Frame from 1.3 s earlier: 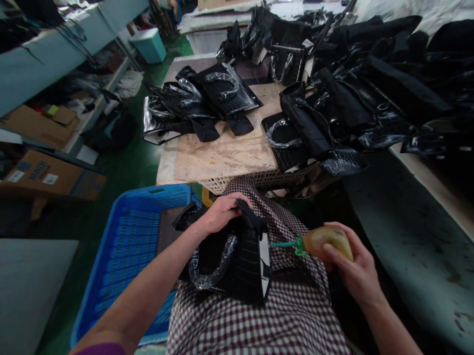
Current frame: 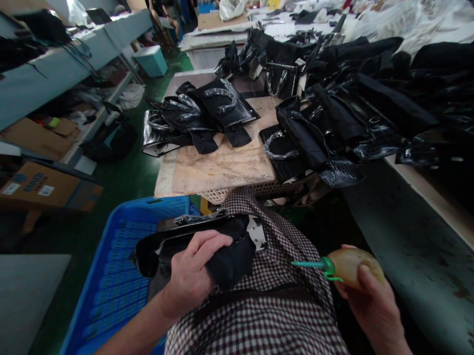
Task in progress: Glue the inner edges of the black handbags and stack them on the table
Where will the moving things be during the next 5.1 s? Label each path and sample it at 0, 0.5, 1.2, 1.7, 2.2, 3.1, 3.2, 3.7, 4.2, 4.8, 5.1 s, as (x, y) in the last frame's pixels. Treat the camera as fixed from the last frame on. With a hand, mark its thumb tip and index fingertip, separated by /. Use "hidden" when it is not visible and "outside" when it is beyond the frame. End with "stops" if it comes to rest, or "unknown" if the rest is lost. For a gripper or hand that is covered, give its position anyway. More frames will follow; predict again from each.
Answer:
glue squeeze bottle with green nozzle: (353, 268) (316, 240) (307, 229) (307, 233) (308, 235) (309, 235) (309, 238) (310, 239) (309, 237) (312, 249) (314, 250)
left hand: (218, 259)/(230, 244) (219, 251)/(232, 246) (219, 255)/(232, 249) (220, 259)/(232, 251) (217, 255)/(230, 250) (218, 256)/(231, 250) (218, 256)/(231, 250) (216, 264)/(231, 253) (217, 260)/(231, 257) (221, 273)/(233, 264) (217, 263)/(230, 257)
right hand: (359, 264)/(348, 248) (313, 241)/(321, 224) (305, 232)/(312, 213) (304, 237)/(306, 218) (307, 239)/(312, 220) (307, 239)/(313, 220) (306, 242)/(310, 223) (308, 241)/(311, 224) (306, 242)/(313, 224) (309, 250)/(314, 234) (312, 252)/(318, 236)

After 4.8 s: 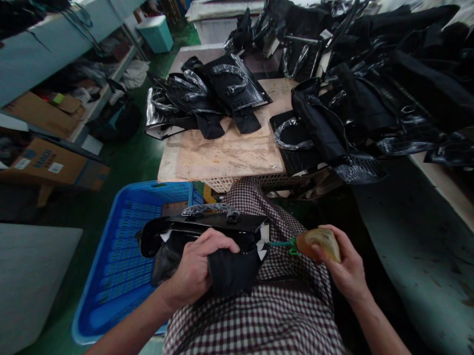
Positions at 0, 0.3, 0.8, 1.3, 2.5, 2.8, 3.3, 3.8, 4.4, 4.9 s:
glue squeeze bottle with green nozzle: (317, 245) (319, 247) (318, 248) (318, 256) (320, 263) (319, 262) (316, 263) (318, 261) (341, 265) (368, 255)
black handbag with plastic-wrapped handle: (207, 248) (207, 245) (206, 248) (208, 251) (210, 250) (210, 250) (210, 251) (210, 251) (205, 247) (195, 239)
left hand: (223, 262)/(235, 254) (219, 252)/(232, 248) (221, 255)/(232, 252) (225, 265)/(236, 260) (227, 266)/(236, 259) (226, 265)/(235, 260) (225, 269)/(235, 261) (227, 264)/(236, 260) (212, 248)/(225, 235) (180, 185)/(187, 195)
right hand: (314, 246)/(321, 230) (317, 249)/(325, 232) (315, 249)/(323, 233) (317, 252)/(319, 243) (321, 258)/(324, 249) (320, 258)/(322, 248) (315, 261)/(318, 252) (317, 257)/(323, 251) (348, 268)/(327, 253) (377, 254)/(341, 236)

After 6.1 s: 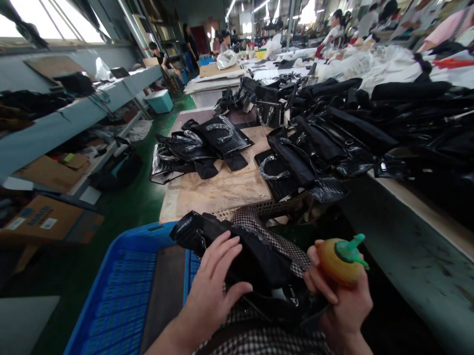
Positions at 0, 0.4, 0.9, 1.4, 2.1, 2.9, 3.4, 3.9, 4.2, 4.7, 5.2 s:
glue squeeze bottle with green nozzle: (341, 261) (345, 240) (333, 222) (333, 214) (320, 233) (309, 249) (316, 274) (322, 283) (322, 267) (310, 252) (309, 251)
black handbag with plastic-wrapped handle: (248, 268) (248, 265) (233, 270) (240, 267) (229, 260) stops
left hand: (246, 279)/(244, 248) (247, 267)/(253, 254) (266, 293)/(303, 308) (236, 251)/(256, 255) (239, 226)/(245, 224) (242, 226)/(244, 226) stops
right hand: (359, 261)/(323, 246) (362, 239)/(326, 228) (361, 213)/(312, 211) (356, 207)/(324, 206) unknown

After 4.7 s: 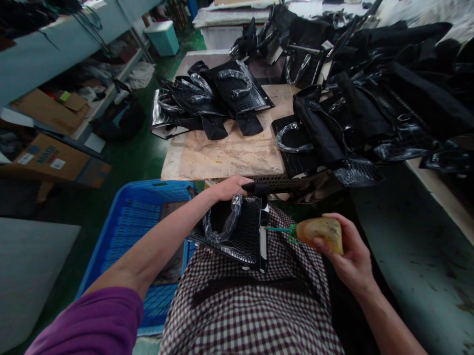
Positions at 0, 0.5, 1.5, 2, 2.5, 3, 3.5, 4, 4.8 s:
glue squeeze bottle with green nozzle: (318, 234) (318, 233) (320, 250) (335, 258) (324, 235) (316, 216) (311, 220) (313, 225) (311, 231)
black handbag with plastic-wrapped handle: (231, 229) (231, 229) (230, 227) (230, 230) (218, 232) (216, 226) (215, 223) (215, 225) (213, 227)
left hand: (249, 197)/(250, 197) (249, 198)/(251, 198) (249, 198)/(250, 198) (244, 196)/(251, 196) (230, 226)/(247, 231) (228, 219)/(239, 221) (228, 218)/(243, 222) (229, 219)/(243, 223) (229, 221)/(242, 228)
right hand: (315, 238)/(325, 218) (316, 239)/(324, 217) (316, 255)/(321, 233) (335, 258)/(334, 239) unknown

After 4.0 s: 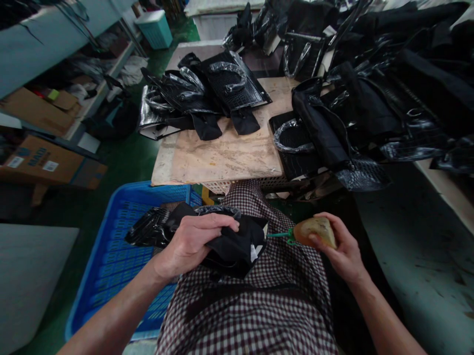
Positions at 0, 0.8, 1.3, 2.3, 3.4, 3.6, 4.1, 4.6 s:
glue squeeze bottle with green nozzle: (313, 233) (311, 239) (315, 236) (316, 246) (314, 271) (317, 261) (314, 260) (314, 268)
left hand: (222, 232)/(237, 236) (221, 235)/(235, 243) (219, 239)/(237, 244) (220, 245)/(236, 250) (224, 243)/(237, 248) (223, 243)/(238, 249) stops
right hand: (311, 236)/(317, 218) (312, 241)/(318, 225) (314, 238)/(324, 224) (315, 244)/(321, 233) (314, 267)/(316, 250) (314, 260)/(320, 247) (313, 256)/(319, 246) (314, 263)/(317, 252)

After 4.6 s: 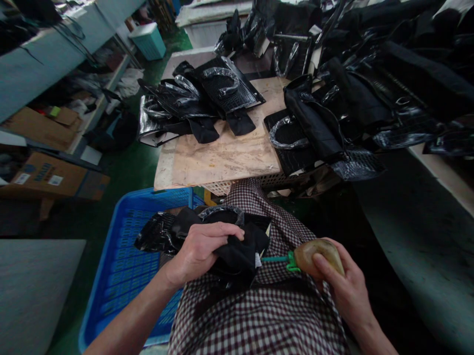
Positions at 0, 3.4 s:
black handbag with plastic-wrapped handle: (209, 244) (302, 139)
left hand: (228, 238)/(243, 245) (203, 13)/(200, 18)

